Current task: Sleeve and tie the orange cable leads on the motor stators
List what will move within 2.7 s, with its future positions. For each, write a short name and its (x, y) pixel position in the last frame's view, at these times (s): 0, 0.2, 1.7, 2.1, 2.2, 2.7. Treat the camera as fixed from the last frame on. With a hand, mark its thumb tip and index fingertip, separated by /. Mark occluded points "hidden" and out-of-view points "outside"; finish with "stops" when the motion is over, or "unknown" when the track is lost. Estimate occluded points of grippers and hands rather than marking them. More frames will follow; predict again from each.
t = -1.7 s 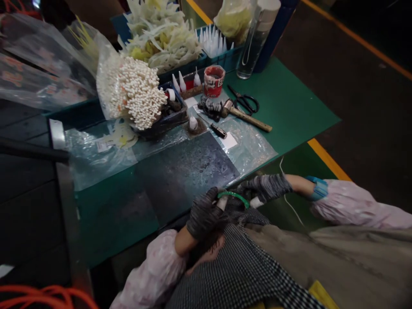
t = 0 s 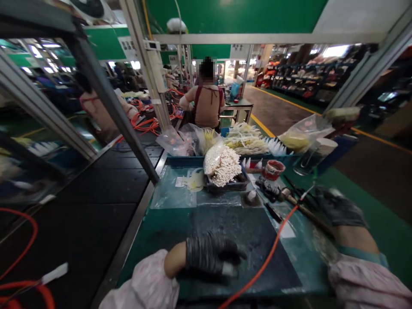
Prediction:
curved green circuit board with thin orange cable: (313, 182) (305, 196) (298, 196) (298, 196) (298, 196) hidden
left hand: (237, 281)/(248, 262) (220, 227)/(225, 215) (185, 200)/(191, 197) (189, 205)/(190, 203) (189, 202)/(189, 201) (184, 198)/(187, 197)
right hand: (316, 188)/(323, 194) (316, 185)/(318, 182) unknown

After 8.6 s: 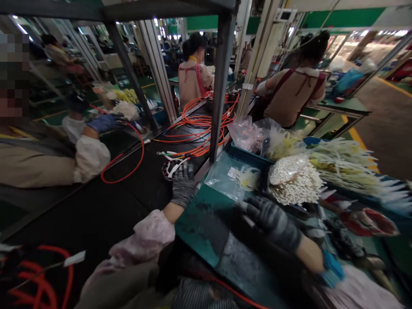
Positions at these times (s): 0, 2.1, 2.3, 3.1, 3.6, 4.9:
motor stator with long orange cable leads: (174, 170) (226, 222) (227, 224) (229, 230) (229, 230) (234, 229)
left hand: (200, 181)/(192, 165) (225, 244)/(230, 223) (229, 248)/(234, 237) (220, 201)/(222, 195) (211, 232)/(217, 230) (220, 190)/(222, 192)
right hand: (245, 215)/(233, 205) (296, 298)/outside (303, 273)/(299, 279) (256, 208)/(244, 193) (242, 250)/(233, 239) outside

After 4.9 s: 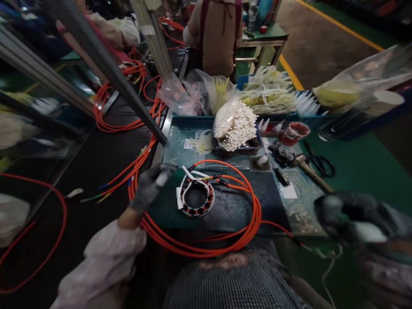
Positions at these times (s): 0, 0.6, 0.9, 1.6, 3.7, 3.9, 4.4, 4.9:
curved green circuit board with thin orange cable: (328, 245) (255, 189) (261, 175) hidden (207, 221) (215, 223) (220, 232) (215, 228)
motor stator with long orange cable leads: (196, 196) (196, 196) (196, 196) (202, 196) (201, 212) (202, 214) (211, 210) (206, 208)
left hand: (170, 170)/(176, 171) (199, 150)/(200, 146) (192, 146)/(192, 144) (210, 228)/(209, 208) (201, 227)/(191, 192) (201, 227)/(195, 196) (209, 232)/(208, 201) (212, 231)/(200, 201)
right hand: (323, 178)/(315, 181) (247, 196)/(248, 194) (265, 181)/(237, 176) unknown

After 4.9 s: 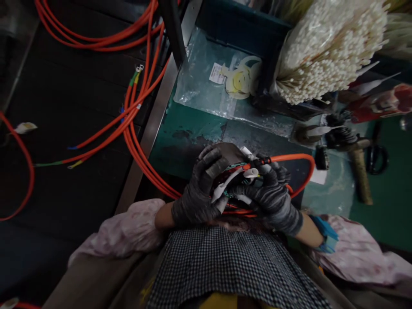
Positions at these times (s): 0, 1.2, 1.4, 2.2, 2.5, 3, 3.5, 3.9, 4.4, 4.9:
curved green circuit board with thin orange cable: (232, 193) (253, 185) (231, 175) (238, 160) (235, 162) stops
motor stator with long orange cable leads: (233, 173) (249, 169) (244, 159) (233, 148) stops
thin white tie string: hidden hidden hidden hidden hidden hidden hidden hidden (288, 186) (242, 179)
left hand: (228, 196)/(230, 164) (245, 184)/(262, 154) (238, 176)/(252, 139) (239, 167)/(231, 160) (240, 167)/(232, 163) (232, 168)/(234, 162) (225, 169)/(236, 168) (231, 166)/(236, 166) (236, 169)/(233, 166) (234, 169)/(232, 166)

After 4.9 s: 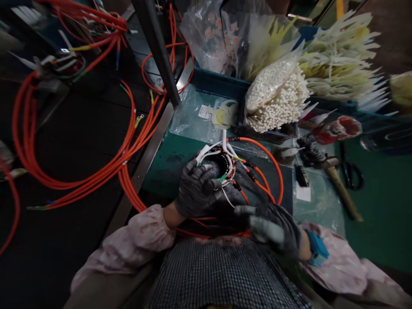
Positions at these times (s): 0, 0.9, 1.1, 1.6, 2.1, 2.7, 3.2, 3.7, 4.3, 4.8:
thin white tie string: (227, 196) (221, 185) (223, 184) (223, 183) (223, 174) (223, 180) (229, 176) (229, 169) (225, 165) (225, 166)
left hand: (221, 187)/(218, 184) (221, 186)/(220, 186) (223, 186)/(222, 186) (220, 185)/(219, 187) (221, 188)/(220, 188) (208, 183)/(212, 182) (197, 181)/(202, 182) (209, 186)/(205, 181) (208, 182)/(207, 183) (213, 189)/(208, 182)
right hand: (249, 219)/(238, 231) (220, 174)/(218, 170) (223, 166)/(216, 169) (222, 172)/(218, 169) (229, 202)/(220, 199) (222, 158)/(223, 147) (216, 153)/(210, 144) (249, 119)/(254, 105) unknown

